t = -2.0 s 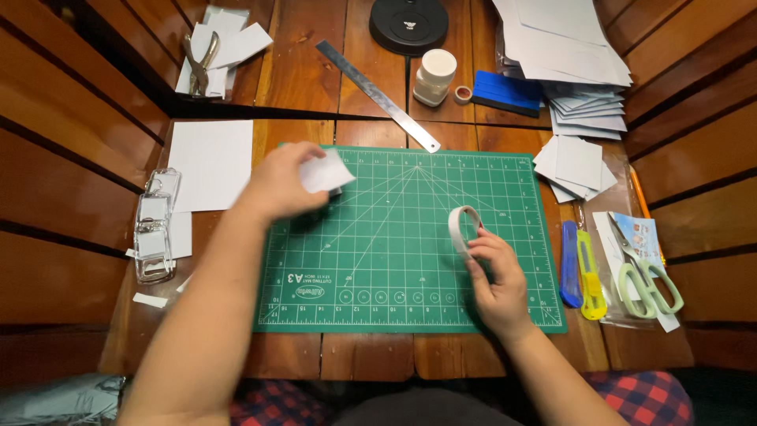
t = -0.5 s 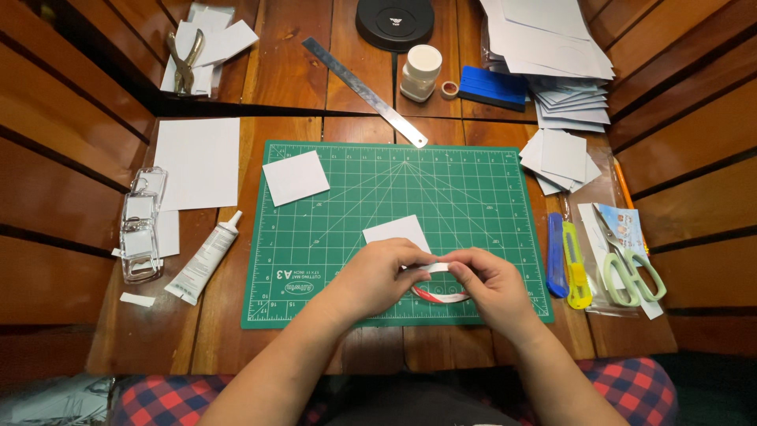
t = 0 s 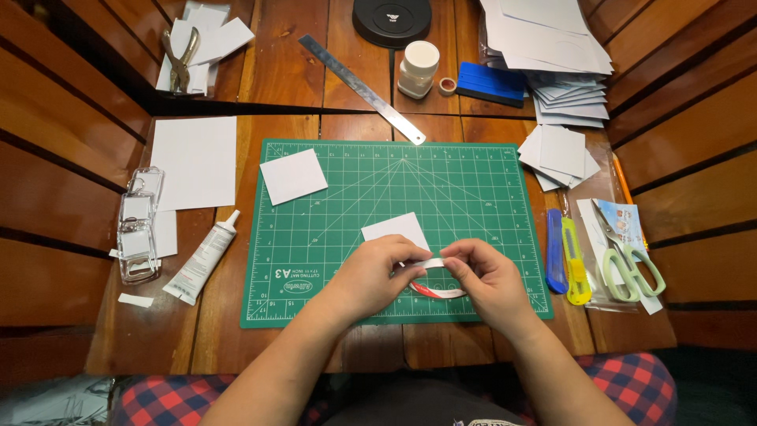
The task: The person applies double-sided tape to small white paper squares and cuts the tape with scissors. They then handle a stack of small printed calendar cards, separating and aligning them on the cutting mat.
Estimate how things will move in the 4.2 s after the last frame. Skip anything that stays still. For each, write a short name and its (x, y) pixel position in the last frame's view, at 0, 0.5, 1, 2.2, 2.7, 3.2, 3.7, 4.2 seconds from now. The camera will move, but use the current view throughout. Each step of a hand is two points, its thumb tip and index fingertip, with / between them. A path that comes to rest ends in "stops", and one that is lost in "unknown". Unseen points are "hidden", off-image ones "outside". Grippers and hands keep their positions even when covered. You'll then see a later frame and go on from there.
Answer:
roll of double-sided tape: (439, 279) (430, 277) (425, 249) (433, 277) stops
left hand: (423, 271)/(430, 259) (429, 265)/(426, 252) (412, 227)/(403, 223) (379, 262)/(379, 259) (376, 261)/(376, 258) (376, 261)/(377, 258) (378, 262)/(377, 259) (383, 273)/(378, 259)
right hand: (447, 260)/(442, 251) (443, 244)/(438, 240) (423, 242)/(427, 218) (393, 263)/(400, 261) stops

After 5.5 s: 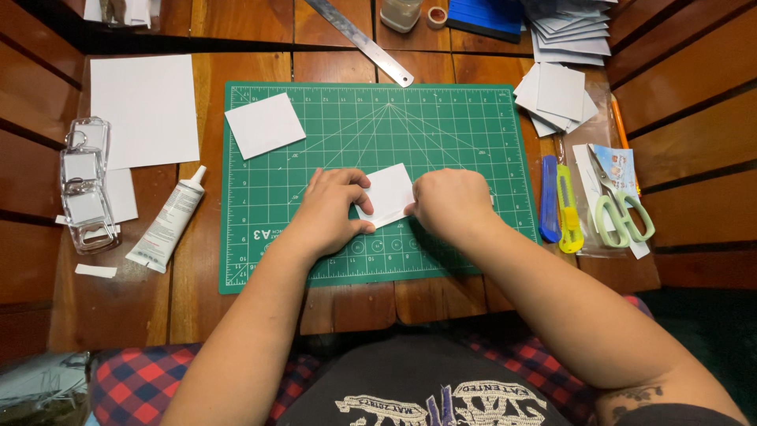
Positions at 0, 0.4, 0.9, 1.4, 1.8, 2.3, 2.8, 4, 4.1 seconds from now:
left hand: (373, 233)/(367, 216) (373, 233)/(367, 216) (375, 233)/(368, 216) (376, 234)/(367, 217) (401, 217)/(375, 205) (365, 233)/(348, 203) (418, 240)/(404, 210) (433, 240)/(418, 207) (432, 241)/(417, 208)
right hand: (415, 208)/(427, 206) (414, 208)/(427, 206) (413, 208)/(427, 206) (412, 210)/(429, 202) (414, 207)/(427, 198) (411, 210)/(427, 198) (415, 200)/(428, 195) (428, 167)/(433, 175) (428, 168)/(433, 175)

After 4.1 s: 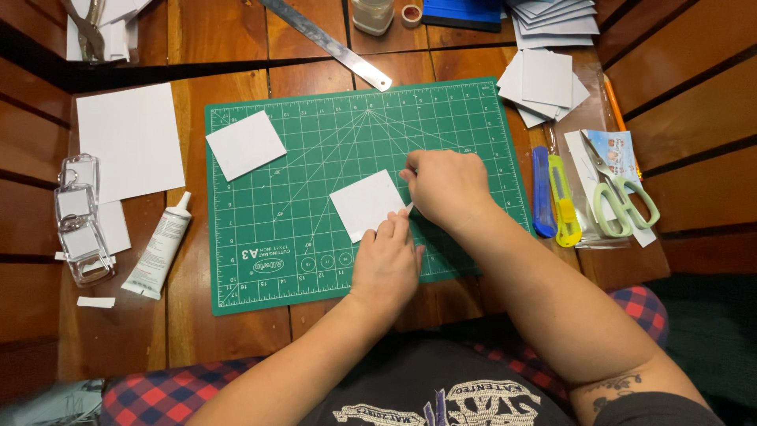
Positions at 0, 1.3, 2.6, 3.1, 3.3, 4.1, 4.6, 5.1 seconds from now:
green-handled scissors: (617, 187) (617, 187) (497, 259) (451, 258) stops
small white paper square: (369, 204) (384, 196) stops
left hand: (422, 245)/(404, 213) (408, 214)/(403, 209) stops
right hand: (410, 172)/(416, 178) (435, 178)/(423, 152) (495, 287)/(499, 248) (454, 286)/(459, 258) (451, 284)/(458, 255) stops

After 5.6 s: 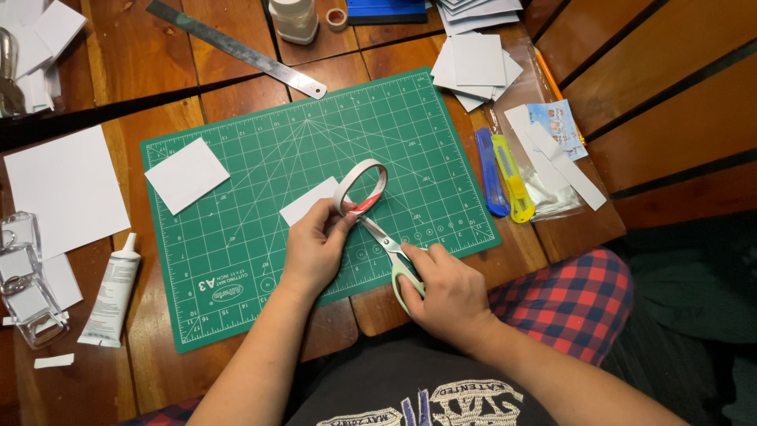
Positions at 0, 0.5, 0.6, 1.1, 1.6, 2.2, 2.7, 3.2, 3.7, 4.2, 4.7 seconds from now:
roll of double-sided tape: (361, 188) (361, 189) (362, 189) (324, 171) (317, 170) (277, 165) (268, 166) (274, 168) (270, 171) (273, 171) (294, 173)
green-handled scissors: (396, 253) (395, 253) (395, 252) (428, 217) (449, 190) stops
small white paper square: (313, 205) (313, 205) (313, 205) (313, 205) (313, 205) (313, 205) (299, 221) (304, 222) (306, 228) (482, 28) (446, 62)
left hand: (351, 216)/(350, 212) (352, 216)/(351, 211) (352, 217)/(350, 212) (317, 198)/(318, 193) (312, 193)/(313, 189) (277, 192)/(277, 185) (267, 192)/(270, 187) (272, 195)/(274, 188) (268, 196)/(272, 189) (271, 197)/(273, 189) (286, 201)/(288, 186)
right hand: (401, 280)/(402, 247) (400, 279)/(401, 246) (400, 277)/(402, 246) (429, 246)/(440, 208) (353, 243)/(340, 226) (352, 249)/(353, 217) (293, 287)/(295, 256) (325, 231)/(329, 190) (338, 222)/(344, 211) (520, 26)/(530, 13) (312, 225)/(310, 189)

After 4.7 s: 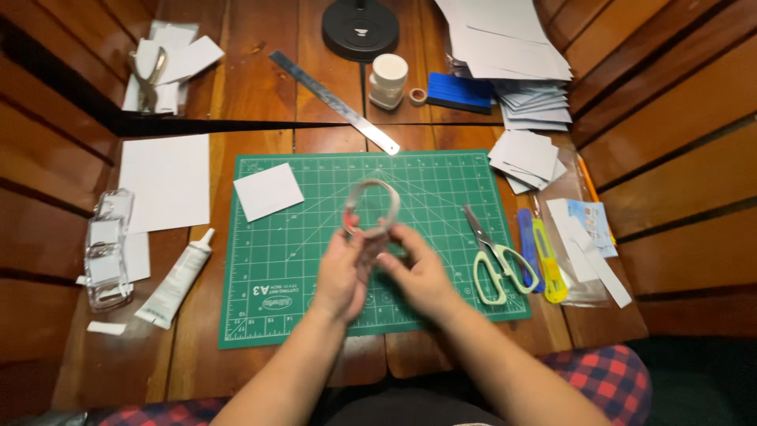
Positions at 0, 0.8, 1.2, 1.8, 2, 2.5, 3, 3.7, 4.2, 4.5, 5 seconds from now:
roll of double-sided tape: (371, 208) (437, 221) (439, 221) (436, 221) (435, 221) (435, 220) (443, 219) (428, 223) (423, 222) (420, 224) (417, 231)
small white paper square: (269, 192) (273, 186) (275, 189) (277, 188) (276, 184) (268, 173) (349, 218) (348, 228) stops
left hand: (358, 230)/(359, 218) (276, 214)/(267, 183) (278, 215)/(264, 199) (276, 206)/(269, 198) (279, 203)/(264, 196) (262, 181)/(259, 189) (350, 228)/(348, 226) (381, 252)/(380, 247) (407, 245)/(409, 233) (404, 252)/(404, 252) (360, 246)/(363, 237)
right hand: (378, 256)/(381, 225) (421, 243)/(416, 234) (422, 241)/(419, 232) (421, 242)/(418, 230) (420, 241)/(417, 230) (420, 241)/(417, 230) (426, 238)/(423, 227) (416, 244)/(413, 232) (411, 247)/(409, 241) (412, 247)/(411, 235) (397, 246)/(397, 245)

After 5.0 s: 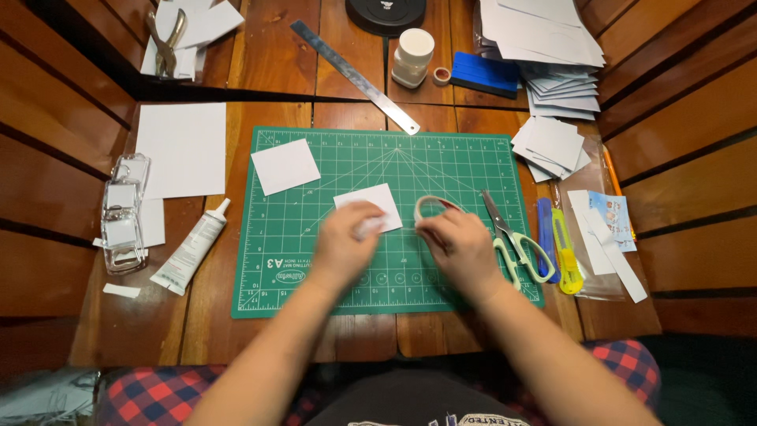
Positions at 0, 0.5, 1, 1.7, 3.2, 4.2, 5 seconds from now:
roll of double-sided tape: (438, 215) (412, 240) (403, 240) (402, 239) (401, 241) (423, 226) (453, 219)
small white paper square: (369, 209) (360, 211) (351, 215) (349, 216) (350, 215) (365, 211) (367, 211)
left hand: (378, 227)/(382, 218) (344, 225)/(348, 222) (344, 228)/(344, 223) (343, 229)/(342, 227) (348, 237)/(342, 229) stops
right hand: (416, 230)/(416, 228) (373, 240)/(378, 240) (357, 235)/(361, 232) (359, 235)/(359, 228) (356, 238)/(361, 230) (386, 221)/(394, 218) (392, 220)/(405, 216)

